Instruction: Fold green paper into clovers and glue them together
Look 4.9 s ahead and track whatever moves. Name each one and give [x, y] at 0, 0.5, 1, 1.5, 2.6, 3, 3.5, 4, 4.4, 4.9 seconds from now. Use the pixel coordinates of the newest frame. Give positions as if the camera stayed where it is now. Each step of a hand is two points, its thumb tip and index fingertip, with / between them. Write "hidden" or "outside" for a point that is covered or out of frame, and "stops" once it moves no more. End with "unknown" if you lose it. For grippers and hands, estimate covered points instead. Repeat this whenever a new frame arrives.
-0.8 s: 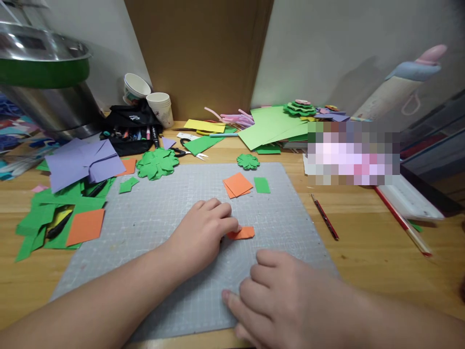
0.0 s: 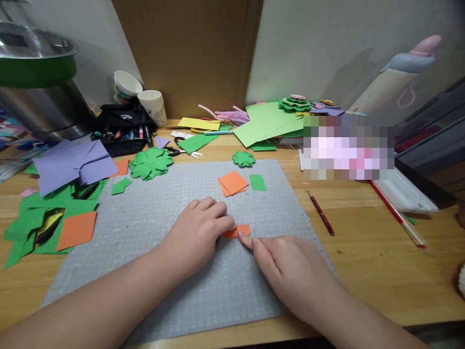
small folded orange paper: [237, 231] [238, 230] [238, 231] [238, 231] [227, 202] [233, 206] [228, 211] stops
left hand: [218, 226]/[229, 234] [215, 226]/[231, 235] [221, 226]/[232, 235] [222, 226]/[232, 234] [229, 191]/[218, 211] [229, 204]/[223, 214] [225, 209]/[223, 214] [225, 207]/[222, 216] [227, 205]/[223, 215] [230, 207]/[228, 217]
right hand: [253, 235]/[261, 269] [260, 242]/[267, 273] [247, 258]/[234, 237] [242, 253]/[230, 247] [241, 184]/[240, 197] [238, 192]/[241, 203] [229, 201]/[230, 205] [226, 205]/[230, 212] [229, 202]/[229, 206] [230, 202]/[232, 210]

